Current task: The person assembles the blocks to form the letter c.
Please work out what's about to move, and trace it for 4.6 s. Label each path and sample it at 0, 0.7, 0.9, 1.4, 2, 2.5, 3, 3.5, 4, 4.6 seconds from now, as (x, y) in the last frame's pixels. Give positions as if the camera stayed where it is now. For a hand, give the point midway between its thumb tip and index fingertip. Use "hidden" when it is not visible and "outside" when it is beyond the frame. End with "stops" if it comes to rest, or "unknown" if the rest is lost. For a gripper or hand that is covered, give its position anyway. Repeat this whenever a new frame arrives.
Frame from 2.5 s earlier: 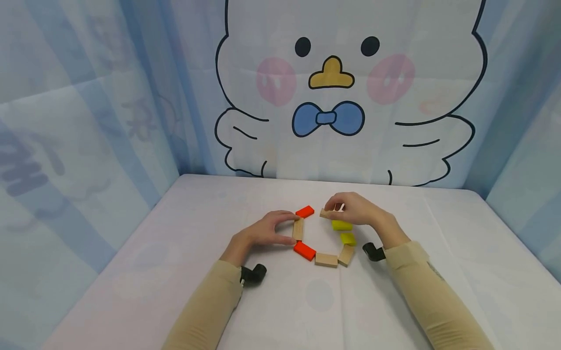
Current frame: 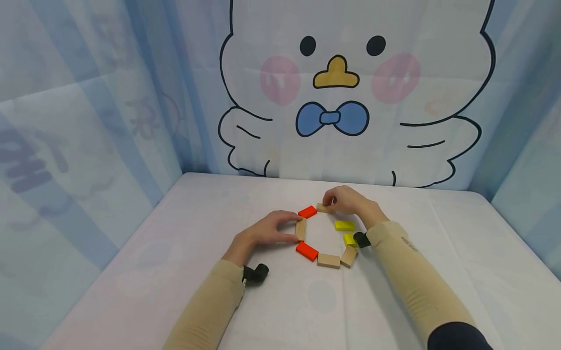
yellow rectangular block: (345, 226) (345, 226) (345, 226) (345, 226) (345, 226) (345, 227) (344, 224) (343, 219) (342, 215) (341, 213)
right hand: (325, 208) (324, 209) (324, 209) (330, 208) (343, 220) (346, 225) (346, 223) (346, 219) (344, 216) (344, 214)

